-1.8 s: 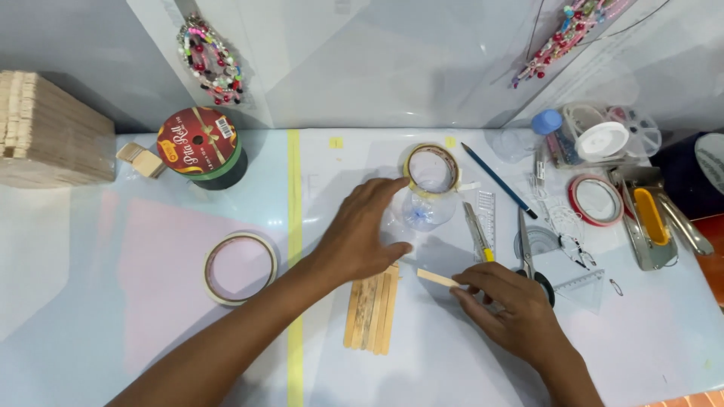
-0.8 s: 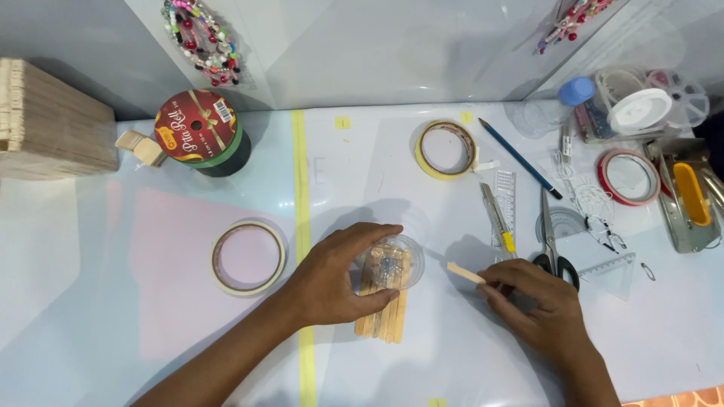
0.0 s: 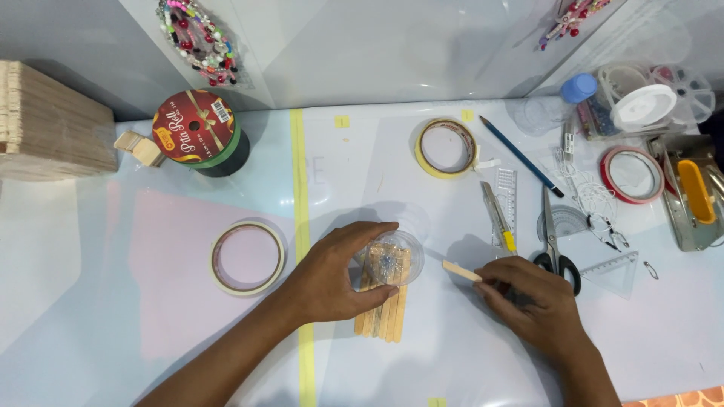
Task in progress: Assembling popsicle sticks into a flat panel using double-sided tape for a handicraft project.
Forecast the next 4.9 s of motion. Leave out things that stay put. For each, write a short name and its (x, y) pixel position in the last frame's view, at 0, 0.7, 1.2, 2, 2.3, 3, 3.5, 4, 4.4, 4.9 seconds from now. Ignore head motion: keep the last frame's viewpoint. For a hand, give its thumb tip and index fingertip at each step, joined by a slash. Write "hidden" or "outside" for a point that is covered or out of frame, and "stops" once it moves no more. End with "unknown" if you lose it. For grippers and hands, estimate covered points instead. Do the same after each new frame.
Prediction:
short popsicle stick piece: (463, 272) (462, 270) (461, 271) (455, 274) (443, 289) (385, 273) stops
clear plastic bottle-bottom cup: (393, 259) (394, 260) (394, 261) (394, 259) (383, 250) (343, 205) stops
left hand: (390, 291)/(395, 227) (390, 294)/(394, 228) (392, 295)/(395, 230) (392, 295)/(395, 229) (392, 282)/(389, 218) (361, 252)/(364, 245) (369, 293)/(350, 297) stops
right hand: (477, 288)/(476, 278) (476, 287)/(476, 276) (475, 286)/(474, 278) (472, 291)/(470, 280) (462, 304)/(462, 291) (402, 281)/(407, 270) stops

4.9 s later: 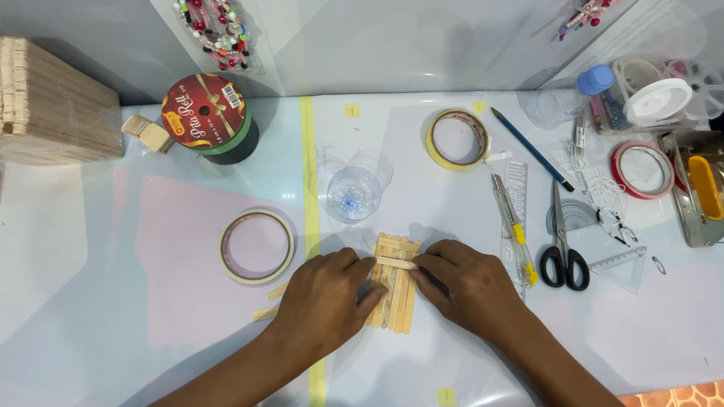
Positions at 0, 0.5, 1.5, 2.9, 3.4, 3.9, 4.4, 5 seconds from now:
left hand: (380, 284)/(361, 283) (380, 284)/(360, 286) (378, 284)/(376, 267) (380, 285)/(376, 257) (381, 287)/(366, 276) (377, 286)/(390, 264) (363, 306)/(392, 263) (381, 302)/(392, 264)
right hand: (413, 271)/(416, 261) (412, 273)/(417, 261) (421, 275)/(420, 257) (426, 265)/(417, 261) (424, 265)/(416, 260) (433, 271)/(410, 266) (435, 283)/(411, 264) (433, 284)/(412, 264)

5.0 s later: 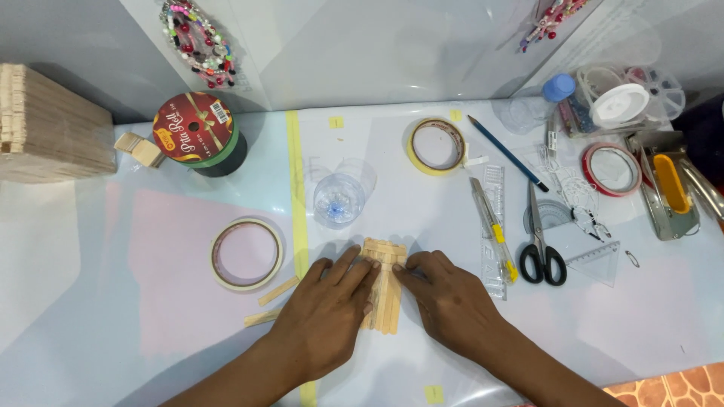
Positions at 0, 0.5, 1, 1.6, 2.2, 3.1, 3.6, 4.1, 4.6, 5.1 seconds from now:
clear plastic bottle-bottom cup: (338, 200) (338, 200) (338, 200) (338, 200) (338, 200) (338, 200) (403, 221) (387, 248) (386, 247) (412, 227)
left hand: (367, 302)/(377, 266) (361, 301)/(370, 265) (355, 306)/(368, 273) (378, 316)/(371, 267) (384, 324)/(362, 273) (384, 317)/(365, 265) (341, 303)/(353, 261) (339, 280)/(348, 212) (349, 282)/(354, 210) (352, 277)/(357, 209)
right hand: (417, 284)/(396, 265) (418, 286)/(391, 263) (426, 290)/(394, 265) (420, 270)/(406, 244) (399, 266)/(397, 261) (336, 248)/(346, 172) (385, 248)/(397, 205) (381, 278)/(386, 220) (384, 283)/(385, 214) (402, 264)/(412, 205)

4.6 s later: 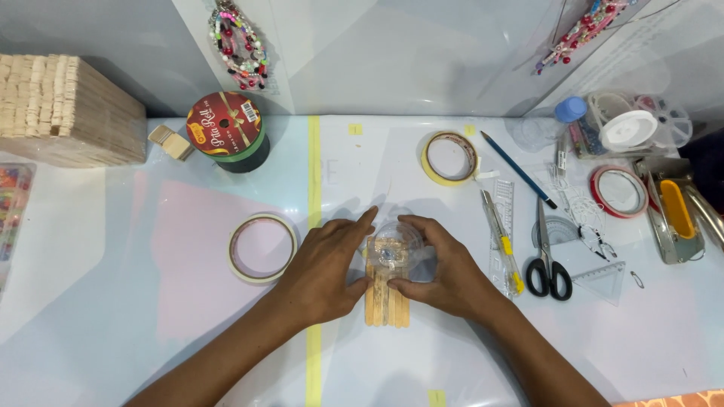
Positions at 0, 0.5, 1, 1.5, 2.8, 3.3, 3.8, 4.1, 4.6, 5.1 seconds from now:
popsicle stick panel: (387, 283) (390, 283) (400, 283) (404, 288) (416, 283) (424, 276) (424, 277) (425, 277) (429, 281) (420, 259)
short popsicle stick piece: (387, 262) (387, 262) (393, 265) hidden hidden hidden hidden hidden (411, 274) (404, 261)
clear plastic bottle-bottom cup: (398, 251) (426, 233) (433, 250) (406, 262) (415, 260) (419, 267) (417, 271) (418, 270) (480, 229) (434, 246)
left hand: (363, 281)/(372, 212) (365, 277)/(374, 212) (379, 282)/(374, 223) (395, 293)/(379, 227) (393, 287)/(389, 234) (374, 292)/(392, 239) (381, 286)/(394, 240) (380, 283)/(394, 240) (392, 290)/(413, 232) (392, 286)/(395, 208)
right hand: (395, 285)/(401, 219) (415, 267)/(427, 212) (421, 286)/(412, 225) (397, 290)/(393, 230) (414, 286)/(410, 231) (423, 296)/(420, 238) (419, 299)/(415, 245) (415, 304)/(416, 238) (454, 263)/(473, 198) (432, 279)/(430, 207)

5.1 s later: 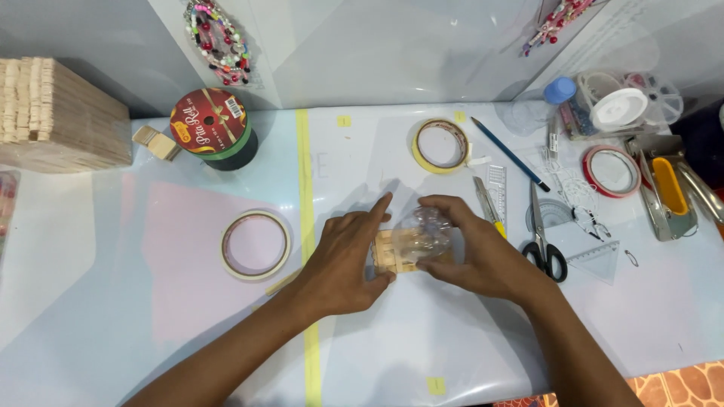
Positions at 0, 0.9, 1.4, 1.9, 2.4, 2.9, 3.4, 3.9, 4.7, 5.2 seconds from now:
clear plastic bottle-bottom cup: (428, 235) (397, 246) (437, 225) (410, 240) (393, 247) stops
left hand: (387, 277)/(386, 199) (371, 275)/(378, 200) stops
right hand: (427, 268)/(422, 196) (400, 283)/(390, 220) (441, 256)/(440, 188) (418, 266)/(405, 208) (399, 276)/(379, 220) (401, 276)/(370, 224) (409, 275)/(374, 218) (404, 276)/(370, 221) (435, 277)/(417, 198) (416, 284)/(401, 203)

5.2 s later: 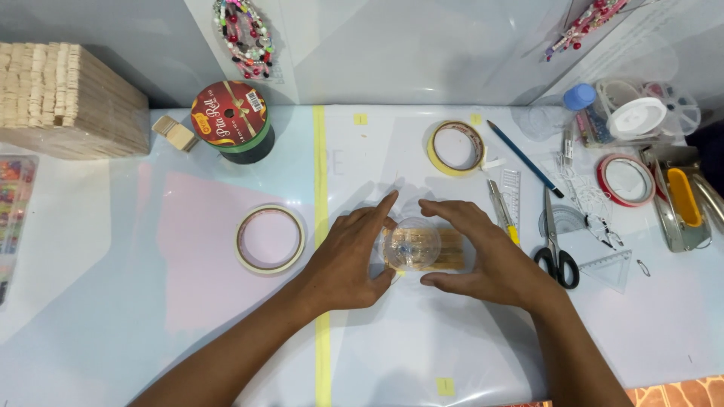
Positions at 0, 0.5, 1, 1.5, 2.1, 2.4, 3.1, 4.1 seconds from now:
popsicle stick panel: (424, 249) (425, 248) (424, 247) (425, 249) (428, 251) (432, 260) (430, 259) (419, 264)
clear plastic bottle-bottom cup: (413, 244) (412, 245) (412, 244) (412, 246) (450, 189) (434, 175) (428, 172) (428, 172)
left hand: (388, 273)/(394, 194) (387, 272)/(393, 195) (386, 272)/(394, 195) (387, 273)/(394, 196) (390, 274)/(395, 195) (392, 279)/(400, 197) (392, 278)/(400, 197) (435, 326)/(452, 298)
right hand: (431, 284)/(419, 203) (419, 278)/(407, 210) (417, 276)/(403, 217) (416, 276)/(404, 219) (445, 212)/(462, 160) (428, 205)/(450, 138) (564, 235)/(568, 210) (628, 196)/(624, 195)

